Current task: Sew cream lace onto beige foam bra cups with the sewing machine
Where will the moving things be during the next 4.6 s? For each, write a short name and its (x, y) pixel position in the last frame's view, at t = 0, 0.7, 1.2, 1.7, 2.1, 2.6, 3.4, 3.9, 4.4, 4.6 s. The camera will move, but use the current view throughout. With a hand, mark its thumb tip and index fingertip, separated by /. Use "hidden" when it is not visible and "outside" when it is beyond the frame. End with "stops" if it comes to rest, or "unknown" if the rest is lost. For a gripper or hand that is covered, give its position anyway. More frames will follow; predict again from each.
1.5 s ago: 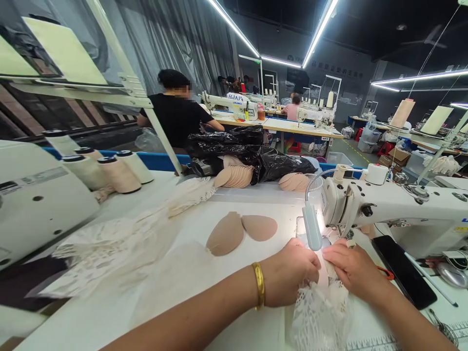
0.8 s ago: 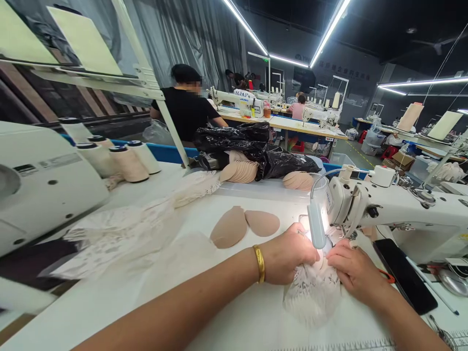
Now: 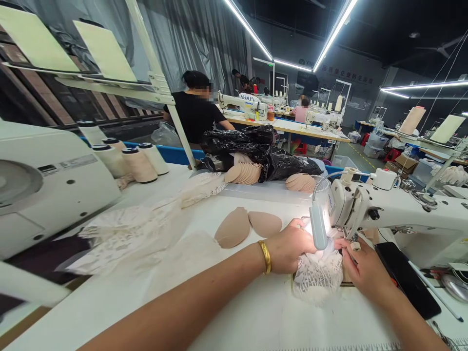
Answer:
lace-covered foam bra cup: (320, 269) (324, 261) (331, 262) (324, 253) (322, 248) (324, 248) (319, 248) (317, 249) (312, 234) (308, 227)
left hand: (296, 260)/(314, 262) (306, 287)/(303, 270) unknown
right hand: (346, 251)/(335, 247) (346, 260)/(330, 260) (347, 260)/(336, 262) (337, 261)/(324, 251) (340, 259)/(330, 253) (343, 251)/(338, 248) (343, 253)/(336, 248) (335, 270)/(326, 277) (335, 260)/(324, 258) (336, 256)/(328, 255)

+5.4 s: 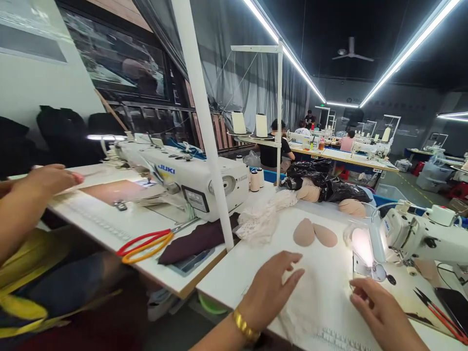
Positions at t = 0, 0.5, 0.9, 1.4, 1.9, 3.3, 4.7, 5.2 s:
cream lace piece: (307, 297) (310, 281) (324, 284) (325, 286) (331, 300) (351, 282) (361, 287) (356, 274)
beige foam bra cup: (304, 233) (304, 233) (304, 233) (308, 231) (320, 266) (354, 273) (366, 284) (368, 275)
left hand: (301, 273)/(301, 263) (309, 255)/(294, 263) (317, 248)/(314, 244) (308, 229)/(308, 236) (322, 258)/(317, 260) (348, 278)/(348, 282) (362, 281)/(361, 289) unknown
right hand: (353, 295)/(349, 289) (320, 274)/(323, 280) (345, 276)/(349, 280) (346, 269)/(347, 279) (356, 263)/(350, 277) (376, 286)/(360, 284) (380, 294)/(368, 291) (383, 283)/(372, 280)

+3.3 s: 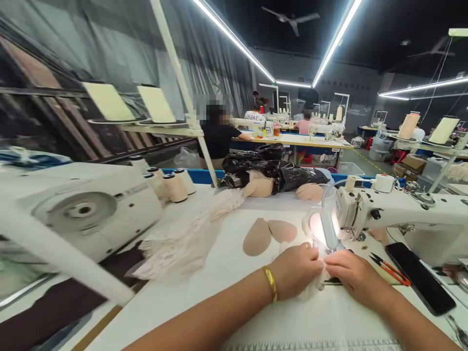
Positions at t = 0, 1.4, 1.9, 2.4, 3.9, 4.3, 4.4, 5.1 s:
cream lace piece: (314, 278) (324, 279) (319, 265) (322, 261) (321, 316) (324, 313) (321, 314) (315, 314)
beige foam bra cup: (316, 267) (329, 270) (331, 260) (332, 257) (325, 350) (333, 331) (327, 338) (320, 336)
left hand: (311, 274)/(311, 279) (324, 274)/(324, 282) unknown
right hand: (339, 272)/(323, 277) (343, 279)/(331, 280) (345, 265)/(335, 266) (346, 265)/(339, 269) (344, 330)/(344, 287) (352, 316)/(353, 284) (351, 315)/(349, 291) (342, 316)/(340, 298)

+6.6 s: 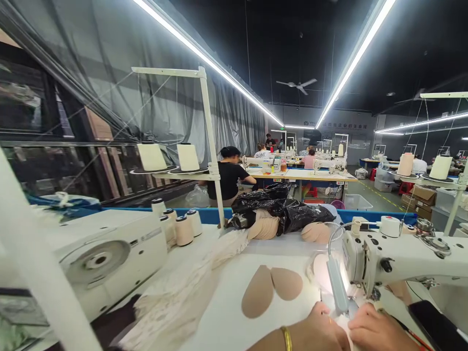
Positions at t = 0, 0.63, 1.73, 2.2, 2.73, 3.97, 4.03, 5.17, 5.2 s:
cream lace piece: (344, 331) outside outside outside outside (356, 329) stops
beige foam bra cup: outside outside (355, 344) (356, 334) (351, 326) (352, 315) (352, 314) (355, 328) (355, 328)
left hand: outside outside outside (328, 341)/outside (329, 336)/outside (335, 328)/(337, 332) (334, 335)/(336, 333) (326, 329)/(334, 340) (326, 329)/(333, 340)
right hand: (352, 343)/(352, 346) (366, 332)/(354, 343) (370, 324)/(356, 329) (376, 322)/(358, 322) (369, 347)/outside (378, 317)/(364, 314) (377, 321)/(362, 315) (378, 328)/(351, 305) (377, 328)/(351, 305)

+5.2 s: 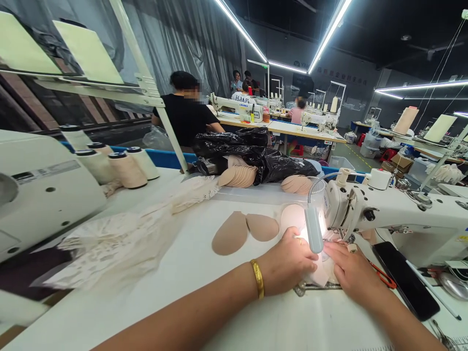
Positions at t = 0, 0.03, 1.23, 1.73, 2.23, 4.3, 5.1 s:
cream lace piece: (322, 263) (322, 263) (322, 260) (322, 259) (316, 247) (257, 344) hidden
beige foam bra cup: (322, 264) (322, 264) (321, 264) (322, 259) (311, 243) (263, 325) hidden
pile of cream lace pieces: (128, 240) (128, 240) (128, 240) (128, 240) (128, 240) (128, 240) (144, 243)
left hand: (295, 266)/(301, 274) (295, 266)/(301, 274) (299, 264)/(301, 274) (311, 275)/(310, 283) (309, 257)/(307, 264) outside (179, 190)/(175, 185)
right hand: (341, 264)/(321, 248) (341, 263)/(321, 247) (342, 253)/(333, 248) (338, 274)/(331, 284) (332, 263)/(319, 262) (279, 342)/(268, 337) unknown

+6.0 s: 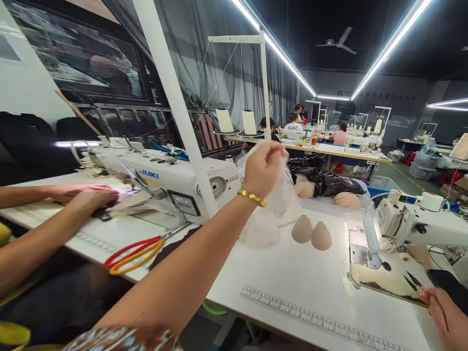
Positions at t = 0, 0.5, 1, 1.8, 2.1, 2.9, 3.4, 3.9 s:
beige foam bra cup: (321, 236) (321, 236) (321, 236) (321, 236) (323, 232) (343, 294) (350, 281) (347, 258)
orange thread snips: (393, 291) (362, 289) (423, 300) (442, 307) stops
cream lace piece: (269, 195) (345, 287) (335, 280) (330, 304) (345, 303) (365, 307) (356, 283) (340, 250)
left hand: (279, 153)/(280, 151) (352, 298)/(357, 263) (302, 227)/(309, 218) (352, 267)/(328, 283) (335, 253)/(330, 252) (340, 288)/(333, 285) (355, 281)/(349, 274) (347, 273)/(347, 278)

